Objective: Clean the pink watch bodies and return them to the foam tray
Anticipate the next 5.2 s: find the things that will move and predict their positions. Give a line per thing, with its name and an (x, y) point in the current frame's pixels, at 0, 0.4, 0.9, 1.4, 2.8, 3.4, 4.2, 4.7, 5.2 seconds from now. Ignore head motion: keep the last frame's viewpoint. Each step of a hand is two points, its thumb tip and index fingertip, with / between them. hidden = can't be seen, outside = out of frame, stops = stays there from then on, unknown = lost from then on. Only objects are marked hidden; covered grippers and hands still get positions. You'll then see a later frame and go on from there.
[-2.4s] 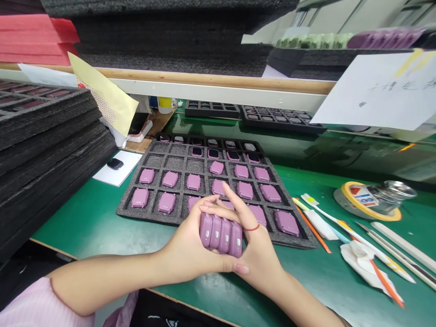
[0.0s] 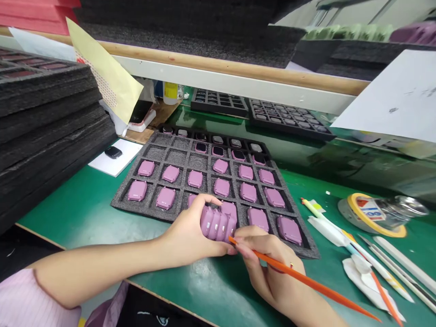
stack of pink watch bodies: (217, 224) (217, 225) (218, 225) (217, 225) (224, 232) (224, 240) (234, 251) (227, 250) (227, 256)
orange stick tool: (303, 279) (299, 258) (297, 253) (300, 252) hidden hidden hidden hidden hidden
left hand: (237, 254)/(219, 207) (238, 255)/(220, 209) (238, 254)/(219, 209) (239, 255)/(220, 210) (252, 270)/(223, 207) (258, 286)/(229, 212) (244, 258)/(238, 216) (260, 295)/(244, 225) (251, 292)/(241, 236)
right hand: (242, 242)/(237, 248) (244, 239)/(242, 248) (242, 239)/(240, 249) (247, 236)/(242, 244) (243, 263)/(229, 203) (206, 251)/(228, 188) (213, 252)/(227, 210) (211, 255)/(240, 204) (293, 225)/(264, 186)

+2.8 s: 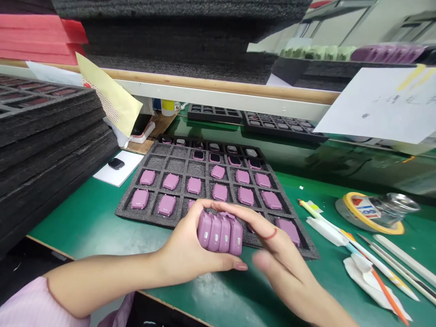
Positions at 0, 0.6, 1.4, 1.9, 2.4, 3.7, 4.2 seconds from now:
stack of pink watch bodies: (220, 233) (221, 241) (230, 252) (224, 251) (224, 257) (224, 257) (224, 265)
left hand: (248, 268)/(221, 211) (252, 282)/(225, 216) (240, 258)/(234, 218) (255, 291)/(240, 227) (248, 289)/(236, 237) (238, 279)/(239, 237) (232, 276)/(246, 249)
right hand: (236, 260)/(222, 206) (206, 253)/(221, 193) (212, 255)/(221, 212) (210, 257)/(231, 207) (281, 224)/(256, 189) (305, 223)/(310, 232) (307, 224)/(306, 225)

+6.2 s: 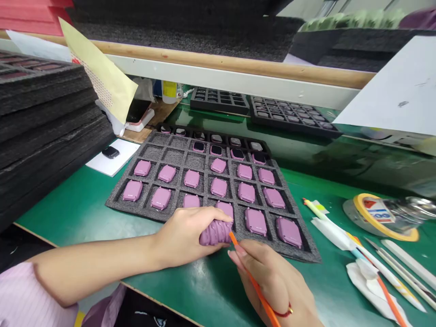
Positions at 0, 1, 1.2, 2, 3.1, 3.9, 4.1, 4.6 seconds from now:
orange stick tool: (256, 285) (250, 290) (297, 279) (257, 290) (289, 285) (258, 285) (267, 285) (299, 277)
right hand: (242, 253)/(230, 255) (236, 250)/(228, 264) (249, 245)/(247, 251) (240, 254)/(231, 264) (252, 252)/(256, 260) (242, 254)/(239, 269) (244, 252)/(242, 263) (244, 247)/(249, 256)

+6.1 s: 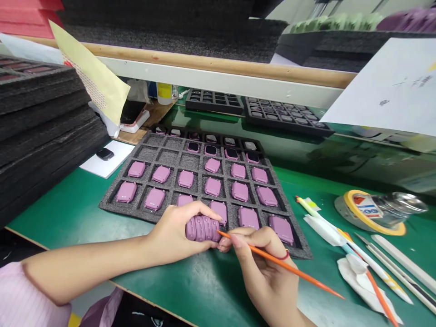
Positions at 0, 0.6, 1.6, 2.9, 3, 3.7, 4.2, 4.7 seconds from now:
stack of pink watch bodies: (203, 229) (204, 230) (208, 239) (201, 232) (203, 234) (207, 236) (210, 238) (210, 238)
orange stick tool: (281, 263) (249, 280) (256, 277) (315, 274) (315, 274) hidden hidden hidden
folded white wipe: (324, 230) (324, 230) (324, 230) outside outside (235, 243) (233, 247) (251, 268)
left hand: (215, 243)/(219, 219) (216, 245)/(219, 222) (221, 254)/(227, 220) (215, 252)/(219, 227) (215, 254)/(220, 228) (222, 259)/(223, 225) (225, 264)/(222, 224) (227, 263)/(224, 223)
right hand: (234, 239)/(238, 254) (224, 251)/(223, 259) (233, 261)/(229, 260) (406, 189)/(420, 201) (411, 182)/(431, 202) (234, 239)/(226, 236) (236, 239)/(226, 237) (237, 243)/(226, 243)

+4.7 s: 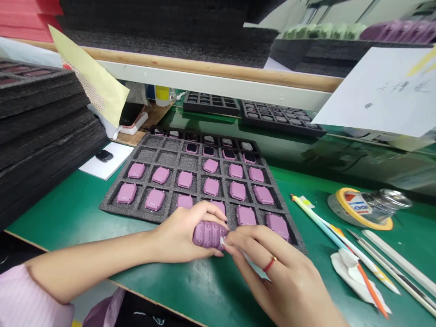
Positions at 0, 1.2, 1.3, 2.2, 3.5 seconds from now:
folded white wipe: (249, 262) (245, 255) (244, 251) (244, 266) (241, 266)
yellow and white toothbrush: (349, 244) (349, 244) (349, 244) (349, 244) (277, 219)
left hand: (227, 259)/(223, 220) (226, 257)/(225, 224) (226, 256)/(224, 223) (220, 248)/(217, 216) (220, 257)/(221, 218)
right hand: (235, 239)/(225, 239) (234, 243)/(226, 241) (235, 238)/(226, 238) (240, 262)/(235, 257) (263, 199)/(261, 219)

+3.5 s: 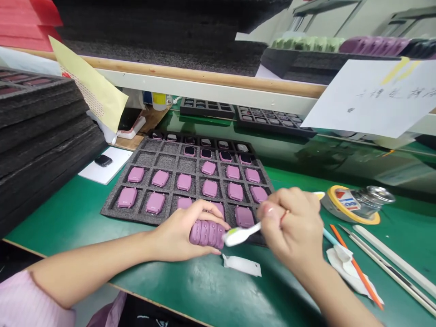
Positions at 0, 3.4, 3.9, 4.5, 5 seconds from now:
stack of pink watch bodies: (207, 234) hidden hidden (210, 206) (217, 225)
yellow and white toothbrush: (274, 218) (271, 202) (271, 202) (271, 202) (276, 205)

